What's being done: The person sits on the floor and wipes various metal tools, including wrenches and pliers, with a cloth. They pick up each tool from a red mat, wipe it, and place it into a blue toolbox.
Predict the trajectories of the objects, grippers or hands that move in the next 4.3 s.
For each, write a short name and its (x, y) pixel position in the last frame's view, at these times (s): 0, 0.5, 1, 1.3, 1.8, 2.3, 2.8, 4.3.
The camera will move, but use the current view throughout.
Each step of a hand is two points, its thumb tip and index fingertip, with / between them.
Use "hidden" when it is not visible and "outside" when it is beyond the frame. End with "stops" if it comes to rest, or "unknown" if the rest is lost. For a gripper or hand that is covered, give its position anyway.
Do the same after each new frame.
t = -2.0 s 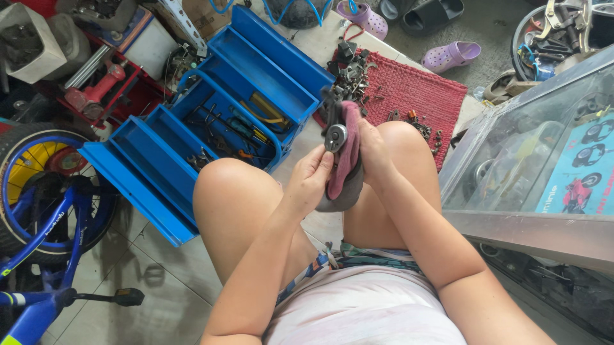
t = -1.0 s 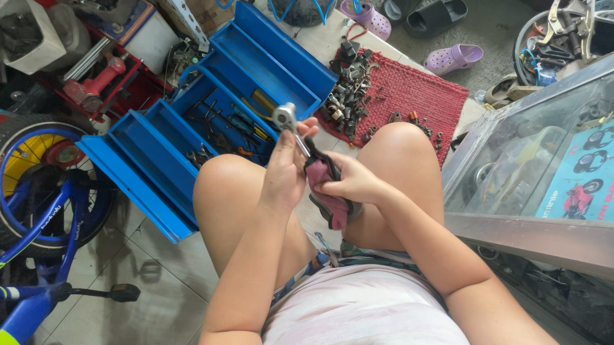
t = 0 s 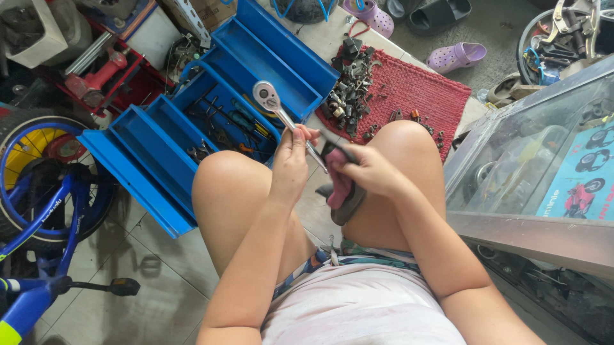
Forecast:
silver ratchet wrench: (295, 130) (334, 158) (331, 152) (334, 147) (337, 138) (351, 137) (366, 113) (328, 149)
pink and dark gray cloth: (341, 182) (339, 137) (355, 160) (355, 148) (351, 164) (354, 153) (347, 151) (339, 202)
left hand: (296, 130)/(310, 138) (332, 164)/(328, 173) (326, 163)/(320, 177) (327, 161)/(324, 178) (330, 151)/(329, 165) (332, 157)/(330, 160) (329, 153)/(327, 150) (321, 138)/(333, 135)
right hand: (335, 164)/(334, 165) (336, 140)/(335, 128) (373, 119)/(348, 116) (365, 117)/(350, 113) (371, 117)/(347, 123) (364, 110)/(358, 113) (335, 138)/(334, 132) (340, 159)/(333, 173)

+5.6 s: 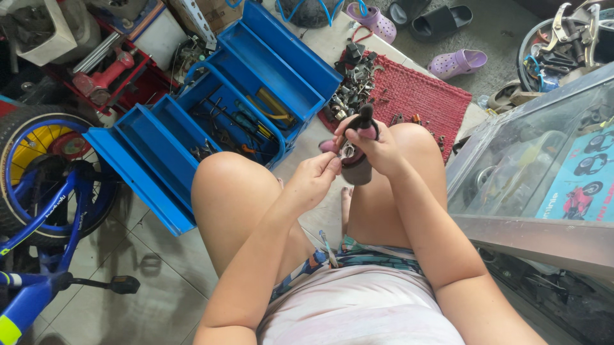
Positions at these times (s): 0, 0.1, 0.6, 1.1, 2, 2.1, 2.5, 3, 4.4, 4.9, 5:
silver ratchet wrench: (345, 152) (347, 155) (339, 149) (345, 158) (315, 148) (317, 150) (293, 133) (267, 98) (225, 142) stops
pink and dark gray cloth: (357, 153) (357, 158) (354, 164) (354, 174) (328, 173) (331, 179) (324, 182) (309, 170) (276, 128) stops
left hand: (339, 160)/(336, 171) (341, 161)/(339, 177) (334, 151)/(341, 168) (338, 160)/(336, 180) (308, 134)/(320, 128) (309, 134)/(319, 128) (282, 122)/(295, 110) (295, 125)/(297, 123) (242, 157)/(242, 157) (246, 165)/(229, 156) (247, 169)/(232, 159)
right hand: (349, 135)/(341, 132) (353, 132)/(345, 134) (365, 120)/(347, 118) (362, 116)/(352, 145) (315, 152)/(314, 130) (316, 156)/(313, 136) (313, 176)/(309, 162) (299, 161)/(297, 145) (270, 136)/(268, 125) (264, 134)/(260, 119) (268, 135)/(266, 123)

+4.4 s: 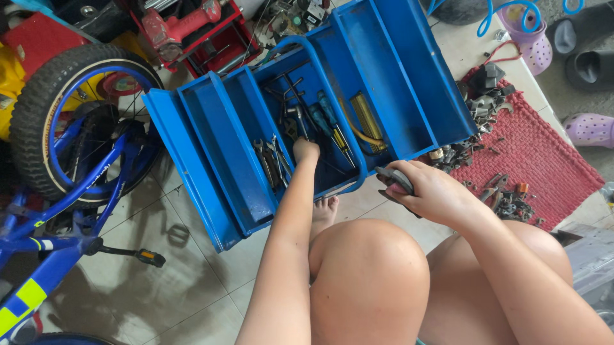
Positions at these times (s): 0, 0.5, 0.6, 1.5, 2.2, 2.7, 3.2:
pink and dark gray cloth: (396, 182) (393, 180) (392, 178) (392, 181) (386, 173) (383, 177) (383, 180)
orange and black handled tool: (323, 156) hidden hidden hidden hidden (320, 132) (318, 133)
left hand: (310, 142)/(310, 140) (312, 152)/(296, 135) (311, 158)/(298, 140) (322, 156)/(321, 149) (319, 177)/(315, 172) (323, 141)/(319, 133) (327, 144)/(312, 134)
right hand: (386, 192)/(385, 171) (380, 190)/(380, 161) (384, 190)/(382, 164) (382, 190)/(381, 169) (378, 182)/(379, 160) (375, 186)/(376, 167) (375, 190)/(375, 170)

